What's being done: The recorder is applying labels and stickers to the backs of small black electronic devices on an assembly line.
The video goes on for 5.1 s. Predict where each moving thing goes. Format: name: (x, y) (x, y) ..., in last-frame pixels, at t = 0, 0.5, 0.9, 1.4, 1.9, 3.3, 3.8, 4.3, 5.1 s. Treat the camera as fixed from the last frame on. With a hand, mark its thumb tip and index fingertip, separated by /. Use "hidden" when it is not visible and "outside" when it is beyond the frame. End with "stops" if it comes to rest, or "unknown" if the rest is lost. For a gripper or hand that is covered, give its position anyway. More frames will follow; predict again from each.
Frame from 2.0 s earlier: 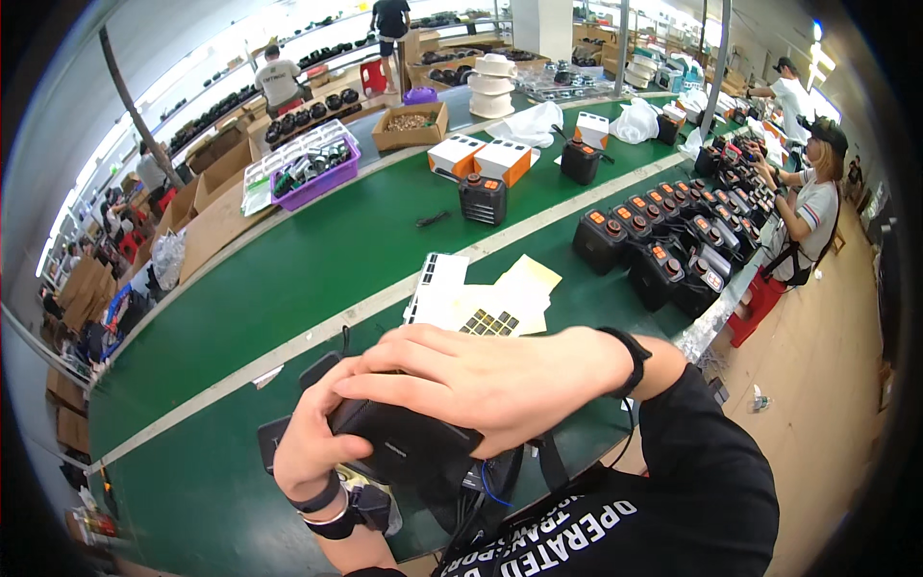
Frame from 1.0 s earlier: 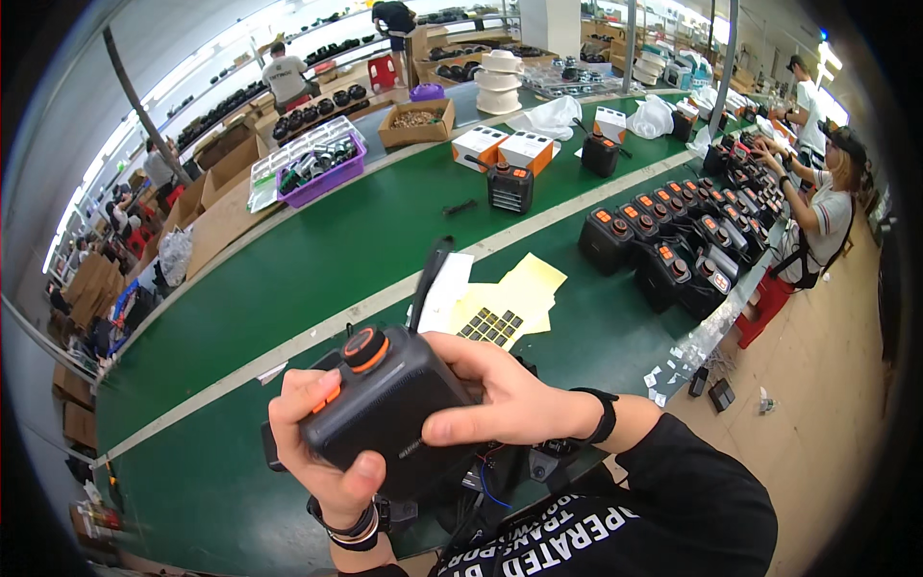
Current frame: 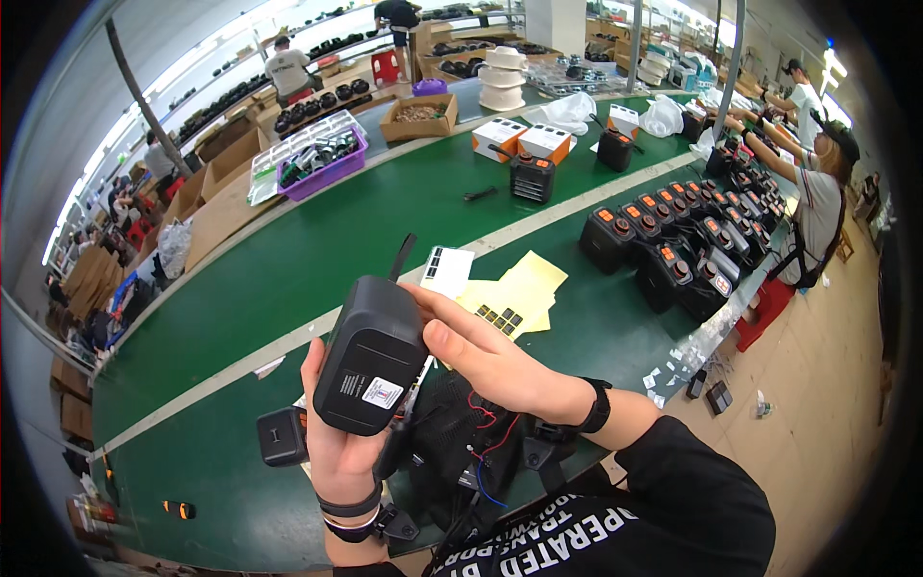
black speaker with orange buttons: (371, 355) (389, 349) (428, 298) (331, 364) (373, 331) (566, 176) stops
left hand: (310, 346)/(356, 330) (371, 357)/(386, 322) (473, 369)/(390, 303) (329, 388)/(368, 322) (319, 395)/(358, 325) (326, 531)/(357, 571) unknown
right hand: (426, 327)/(402, 290) (433, 360)/(422, 291) (457, 328)/(465, 218) (431, 406)/(417, 280) (437, 403)/(420, 281) (402, 414)/(386, 382) (431, 421)/(428, 381) (416, 447)/(400, 395) (485, 451)/(463, 373)

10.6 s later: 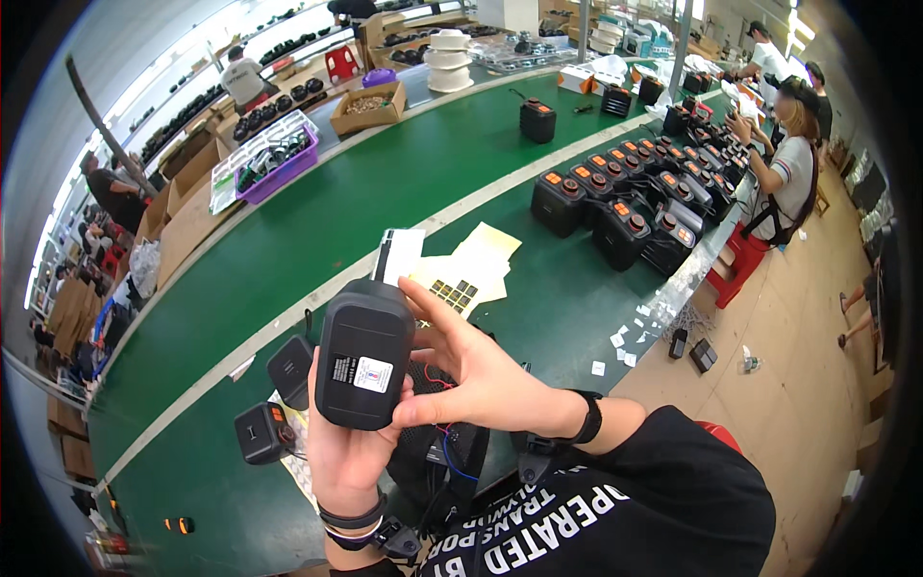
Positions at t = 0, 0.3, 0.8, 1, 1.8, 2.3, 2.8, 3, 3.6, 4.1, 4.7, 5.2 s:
black speaker with orange buttons: (363, 355) (377, 321) (356, 304) (389, 216) (395, 172) stops
black speaker with orange buttons: (291, 369) (291, 369) (291, 369) (291, 369) (314, 373) (378, 408) (516, 284) (519, 294) (532, 304) stops
black speaker with orange buttons: (264, 433) (264, 433) (264, 433) (264, 433) (264, 433) (264, 433) (263, 432) (261, 430) (362, 350) (444, 423) (449, 438) (425, 404)
left hand: (314, 355)/(368, 333) (330, 373)/(334, 312) (326, 366)/(328, 319) (294, 361)/(255, 327) (294, 393)/(304, 345) (307, 414)/(322, 359) (291, 440)/(231, 443) (261, 434)/(238, 437) (443, 397)/(300, 359) (450, 491)/(403, 409) (440, 483)/(362, 397) (390, 416)/(343, 364)
right hand: (399, 408)/(402, 286) (389, 388)/(430, 242) (373, 319)/(375, 269) (386, 229)/(407, 196) (367, 392)/(325, 287) (419, 440)/(374, 341) (526, 307)/(534, 258) (534, 313)/(536, 270) (481, 411)/(478, 318) (482, 438)/(439, 367) (452, 441)/(413, 357) (464, 333)/(452, 286)

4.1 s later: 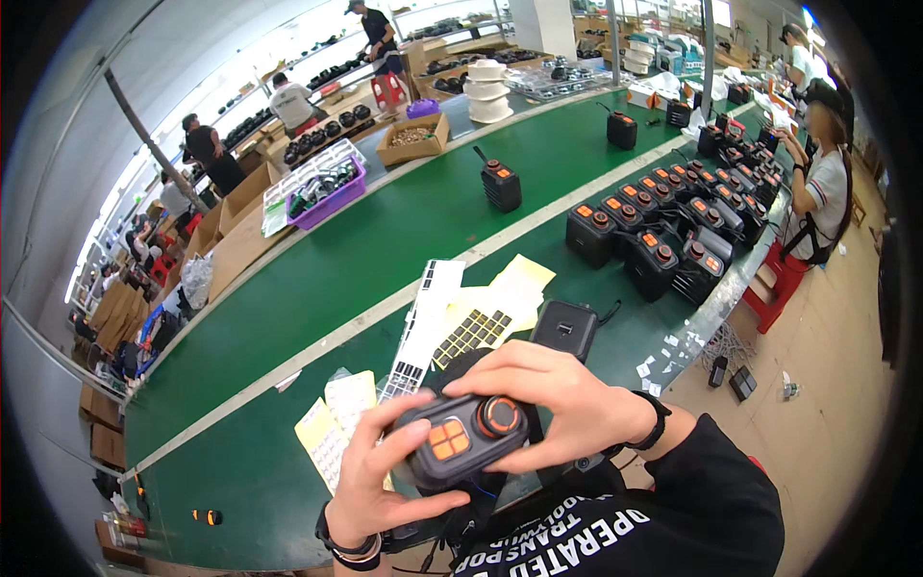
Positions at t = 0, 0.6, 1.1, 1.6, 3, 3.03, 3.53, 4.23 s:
black speaker with orange buttons: (461, 437) (471, 449) (453, 419) (435, 413) (436, 411) (436, 411) (433, 412) (420, 390)
left hand: (467, 501)/(428, 423) (454, 490)/(394, 410) (417, 429)/(381, 382) (421, 460)/(341, 412) (400, 433)/(366, 388) (400, 432)/(366, 388) (398, 431)/(365, 389) (384, 394)/(433, 379)
right hand: (498, 455)/(462, 389) (468, 454)/(442, 379) (487, 360)/(480, 318) (474, 456)/(475, 443) (453, 434)/(454, 419) (453, 434)/(454, 420) (455, 429)/(460, 417) (476, 359)/(458, 326)

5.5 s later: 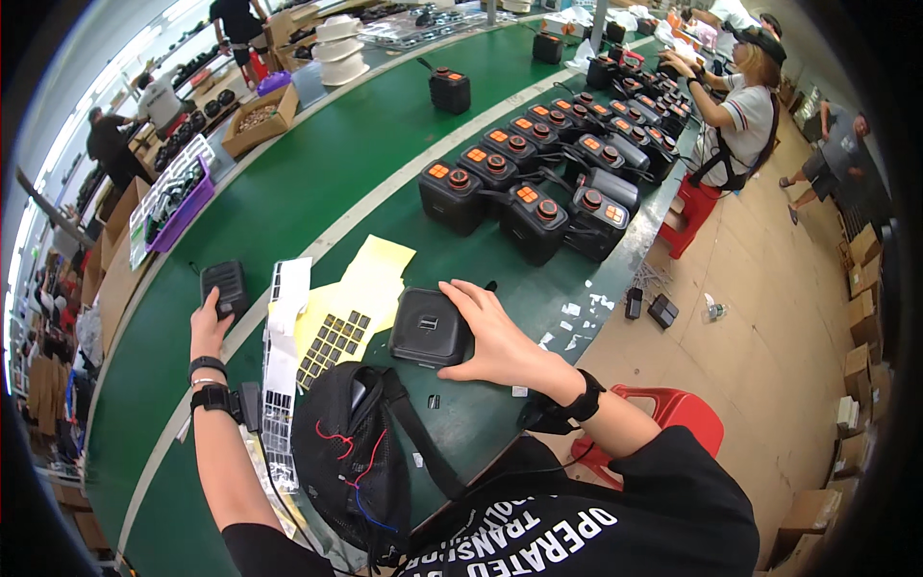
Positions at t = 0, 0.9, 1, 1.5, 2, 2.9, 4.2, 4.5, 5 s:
black speaker with orange buttons: (430, 327) (387, 458) (383, 467) (372, 480) (365, 475) (355, 468) (367, 500) (346, 505) (329, 500)
black speaker with orange buttons: (224, 287) (372, 161) stops
left hand: (218, 285)/(222, 293) (439, 491)/(328, 414) (439, 494)/(318, 427) (436, 481)/(320, 474) (428, 472)/(330, 482) (419, 468)/(326, 470) (431, 509)/(322, 472) (423, 506)/(308, 498) (406, 496)/(307, 521)
right hand: (447, 373)/(449, 281) (453, 468)/(481, 450) (436, 487)/(458, 498) (409, 495)/(433, 506) (426, 487)/(451, 504) (409, 481)/(435, 499) (404, 522)/(407, 542) (400, 507)/(424, 532) (388, 503)/(401, 535)

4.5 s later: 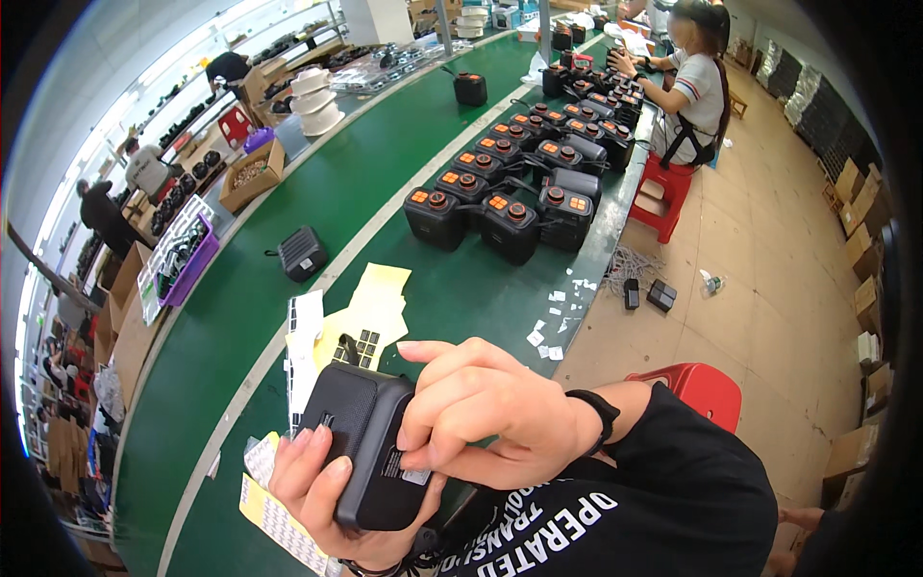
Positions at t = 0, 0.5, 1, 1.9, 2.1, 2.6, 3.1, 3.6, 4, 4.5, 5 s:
black speaker with orange buttons: (366, 447) (352, 449) (348, 452) (356, 444) (363, 446) (347, 447) (343, 448) (354, 437) (359, 435) (329, 419) (339, 434)
left hand: (440, 472)/(335, 459) (423, 464)/(335, 477) unknown
right hand: (415, 457)/(434, 459) (405, 459)/(417, 477) (405, 462)/(415, 468) (408, 462)/(411, 469) (428, 473)/(427, 463) (403, 459)/(373, 434) (367, 469)/(368, 455) (370, 456)/(376, 439) (383, 461)/(373, 441) (406, 500)/(391, 481) (414, 428)/(401, 412)

